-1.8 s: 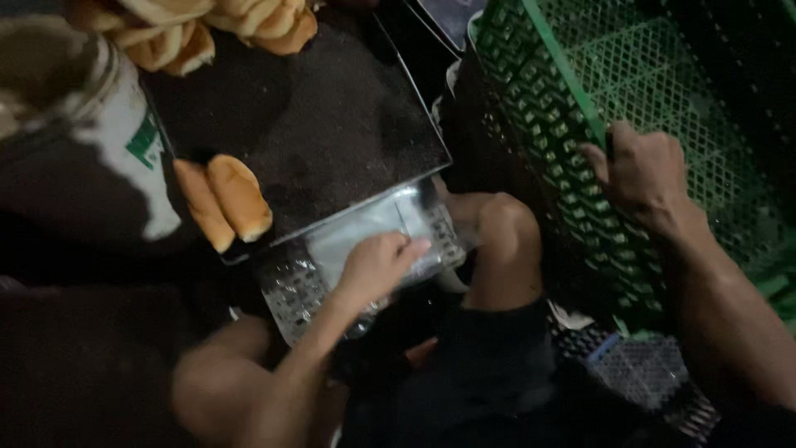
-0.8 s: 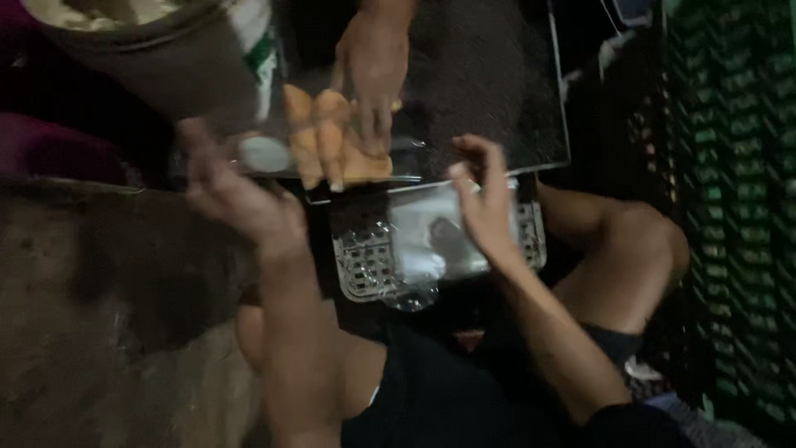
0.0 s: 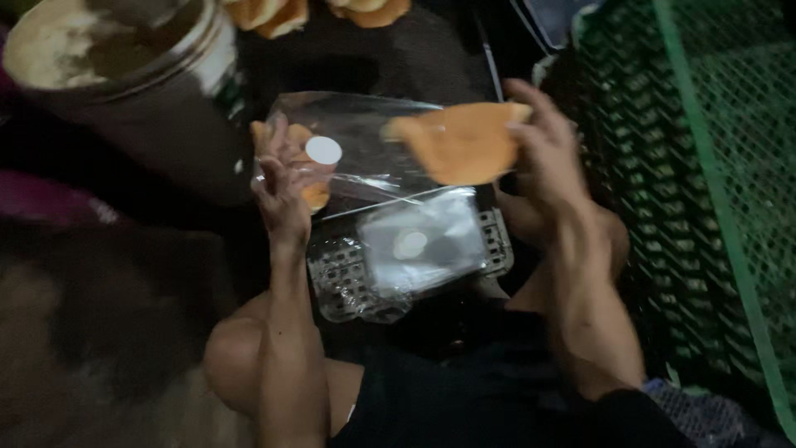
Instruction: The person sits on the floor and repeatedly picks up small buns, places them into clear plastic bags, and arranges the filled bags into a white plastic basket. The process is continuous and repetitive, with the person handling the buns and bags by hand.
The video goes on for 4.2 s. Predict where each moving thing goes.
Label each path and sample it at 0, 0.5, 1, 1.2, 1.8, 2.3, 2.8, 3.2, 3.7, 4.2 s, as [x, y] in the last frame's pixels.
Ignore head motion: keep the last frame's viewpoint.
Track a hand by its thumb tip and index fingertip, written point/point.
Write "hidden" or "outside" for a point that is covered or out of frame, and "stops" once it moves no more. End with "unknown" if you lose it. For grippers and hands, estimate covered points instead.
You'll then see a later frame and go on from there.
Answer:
golden bun: [460, 141] [344, 136] hidden hidden hidden hidden hidden hidden hidden hidden
clear plastic bag with round sticker: [361, 147] [338, 140] [691, 26] hidden hidden hidden hidden hidden hidden hidden
golden bun: hidden hidden [355, 166] [355, 166] [355, 166] [355, 166] [355, 166] [355, 166] [375, 151] [411, 159]
clear plastic bag with round sticker: hidden hidden [441, 247] [443, 244] [425, 156] [409, 134] [407, 155] [351, 160] [257, 144] [404, 145]
left hand: [260, 162]/[273, 121] [324, 164]/[294, 137] [451, 270]/[432, 263] [451, 264]/[433, 272] [445, 191]/[455, 202] [375, 177]/[385, 164] [317, 162]/[335, 167] [313, 152]/[327, 158] [171, 197]/[208, 176] [346, 178]/[337, 153]
right hand: [505, 130]/[503, 86] [384, 201]/[388, 137] [711, 40]/[705, 25] [640, 71]/[642, 62] [468, 222]/[460, 215] [442, 200]/[434, 210] [486, 174]/[437, 181] [427, 201]/[423, 204] [396, 165]/[402, 149] [455, 162]/[475, 100]

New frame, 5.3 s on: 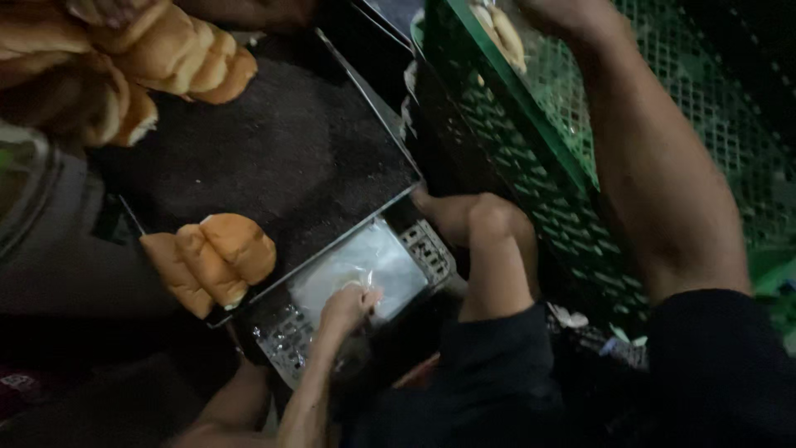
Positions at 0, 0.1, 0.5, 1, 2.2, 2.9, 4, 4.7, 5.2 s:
golden bun: hidden hidden hidden hidden [275, 214] [277, 236] hidden hidden hidden
clear plastic bag with round sticker: [361, 274] [360, 268] [283, 228] [321, 193] [231, 262] [261, 230] hidden hidden hidden
golden bun: hidden hidden hidden hidden hidden hidden [227, 143] [227, 143] [344, 224]
clear plastic bag with round sticker: hidden hidden hidden hidden hidden hidden [356, 274] [212, 286] [196, 258]
left hand: [383, 291]/[369, 306] [376, 284]/[369, 306] [315, 252]/[327, 262] [293, 260]/[354, 243] [128, 324]/[130, 300] [253, 252]/[215, 247] [378, 282]/[370, 300] [131, 297]/[151, 316] [94, 306]/[141, 285]

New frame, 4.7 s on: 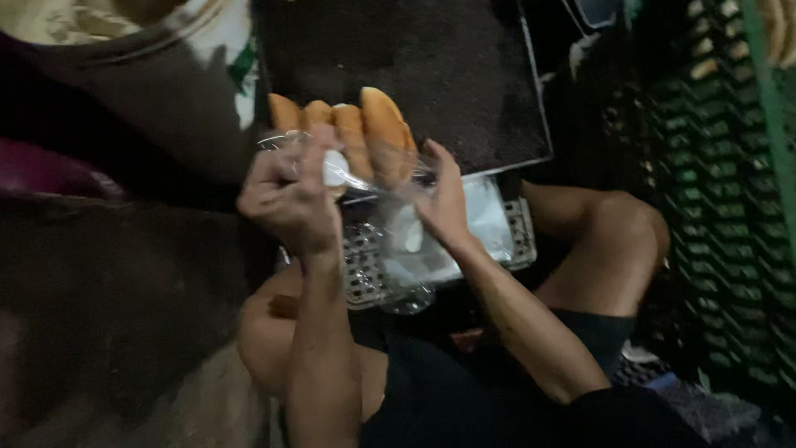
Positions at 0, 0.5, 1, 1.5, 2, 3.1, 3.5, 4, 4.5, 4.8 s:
golden bun: [388, 134] [544, 156] [419, 126] hidden hidden hidden hidden hidden hidden hidden
clear plastic bag with round sticker: [348, 168] [331, 137] [385, 128] hidden hidden hidden hidden hidden hidden hidden
golden bun: hidden hidden hidden outside outside [436, 129] [475, 159] [414, 127] hidden hidden
clear plastic bag with round sticker: hidden hidden hidden [448, 232] [440, 224] [316, 146] [399, 140] [405, 125] hidden hidden
left hand: [318, 139]/[317, 166] [242, 138]/[270, 141] [360, 154]/[360, 134] [454, 221]/[433, 228] [467, 236]/[456, 250] [205, 162]/[235, 145] [302, 153]/[328, 142] [373, 160]/[339, 138] [445, 242]/[411, 238] [448, 241]/[430, 246]
right hand: [419, 172]/[432, 156] [569, 151]/[565, 109] [472, 179]/[497, 134] [596, 57]/outside unknown

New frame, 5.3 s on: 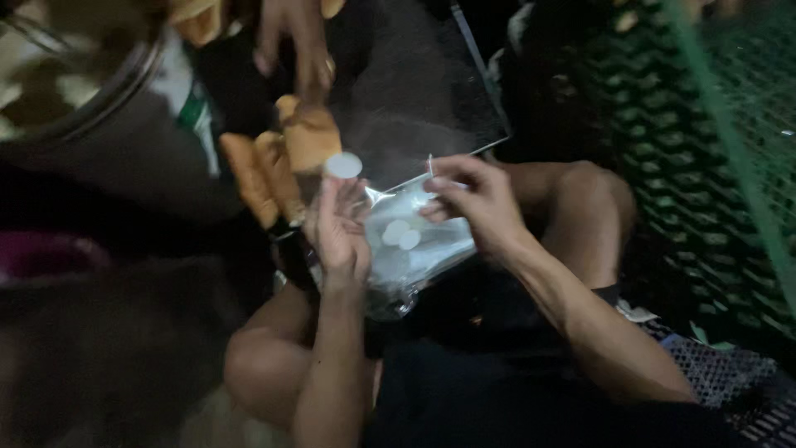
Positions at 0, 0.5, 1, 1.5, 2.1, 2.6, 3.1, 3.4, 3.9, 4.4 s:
golden bun: [311, 134] [311, 134] [437, 120] [308, 140] hidden hidden hidden hidden hidden hidden
clear plastic bag with round sticker: [373, 174] [228, 185] [286, 159] [304, 142] hidden hidden hidden hidden hidden hidden
golden bun: hidden hidden hidden hidden hidden [318, 39] [318, 39] [318, 39] [427, 141] [358, 159]
clear plastic bag with round sticker: hidden hidden hidden hidden [409, 227] [417, 219] [362, 197] [255, 203] [272, 176] [347, 162]
left hand: [320, 181]/[341, 184] [137, 220]/[178, 199] [199, 194]/[233, 183] [276, 190]/[266, 144] [426, 238]/[398, 243] [437, 227]/[425, 240] [262, 191]/[284, 202] [141, 229]/[181, 239] [156, 206]/[201, 198] [317, 179]/[307, 150]
right hand: [434, 176]/[425, 174] [305, 156]/[327, 109] [464, 95]/[462, 48] [376, 167]/[381, 133] [516, 82]/[545, 48] [480, 150]/[485, 149] [434, 161]/[424, 179] [322, 192]/[347, 129] [463, 129]/[449, 82] [430, 171]/[446, 108]

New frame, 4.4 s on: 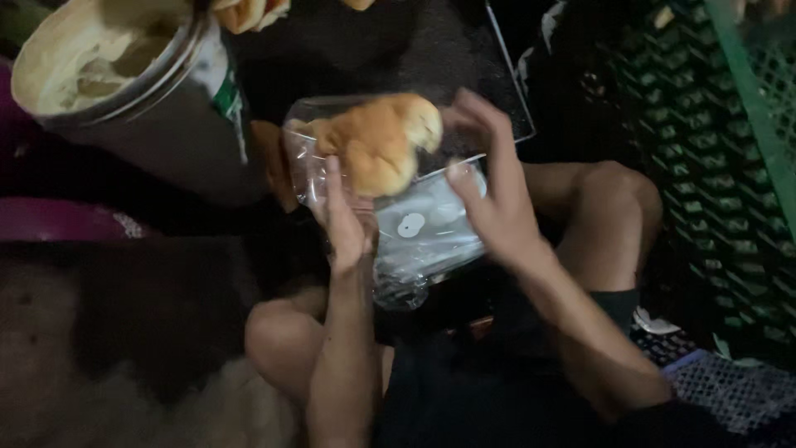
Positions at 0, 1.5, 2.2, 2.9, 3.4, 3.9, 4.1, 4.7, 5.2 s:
golden bun: [322, 151] [322, 151] [322, 151] [362, 154] [416, 132] [378, 136] [342, 139] [417, 103] hidden
clear plastic bag with round sticker: hidden [372, 181] [274, 191] [251, 154] [267, 146] [335, 138] [331, 139] [416, 102] hidden
left hand: [331, 161]/[323, 135] [400, 199]/[420, 195] [211, 191]/[213, 188] [192, 191]/[213, 180] [200, 179]/[222, 171] [282, 181]/[288, 153] [294, 175]/[290, 135] [321, 171]/[326, 159] [442, 237]/[427, 249]
right hand: [439, 153]/[457, 92] [409, 187]/[407, 174] [341, 214]/[358, 163] [396, 149]/[405, 133] [432, 146]/[438, 117] [418, 142]/[432, 66] [402, 180]/[409, 114] [463, 139]/[494, 44] [684, 51]/[697, 29]

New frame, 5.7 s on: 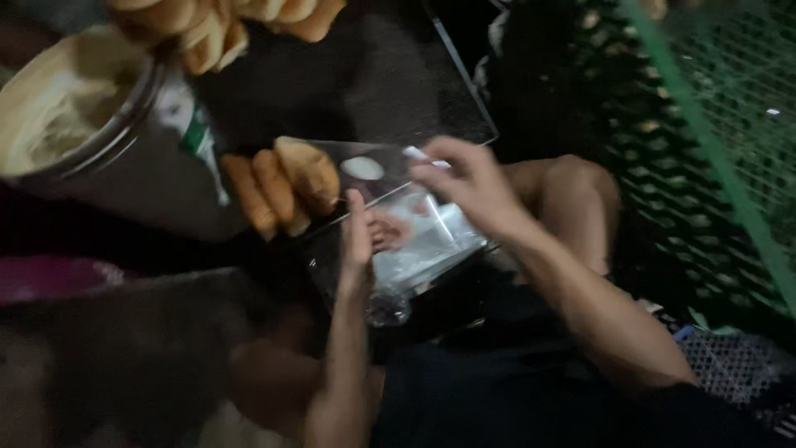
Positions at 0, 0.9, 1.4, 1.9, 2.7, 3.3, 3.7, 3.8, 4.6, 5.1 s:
golden bun: [308, 174] [333, 144] [352, 183] [366, 120] [687, 85] hidden hidden hidden hidden hidden
clear plastic bag with round sticker: [367, 178] [240, 196] [337, 178] [365, 120] [687, 85] hidden hidden hidden hidden hidden
white plastic basket: [404, 253] [404, 253] [404, 253] [404, 253] [404, 253] [402, 238] [401, 242] [406, 241] [408, 239] [412, 235]
stack of clear plastic bags: [420, 239] [420, 239] [420, 239] [420, 239] [420, 239] [408, 224] stops
left hand: [348, 193]/[386, 212] [157, 254]/[161, 238] [293, 209]/[296, 184] [354, 203]/[358, 174] [409, 233]/[396, 249] [367, 261]/[359, 292] [324, 275]/[332, 277] [338, 273]/[337, 280] [361, 275]/[353, 270] [381, 242]/[365, 257]
right hand: [413, 176]/[411, 174] [374, 153]/[370, 123] [391, 172]/[395, 120] [433, 137]/[427, 93] [416, 182]/[417, 141] [450, 187]/[457, 180] [451, 184]/[458, 183] [451, 185]/[457, 183] [465, 184]/[465, 187] [459, 190]/[461, 193]

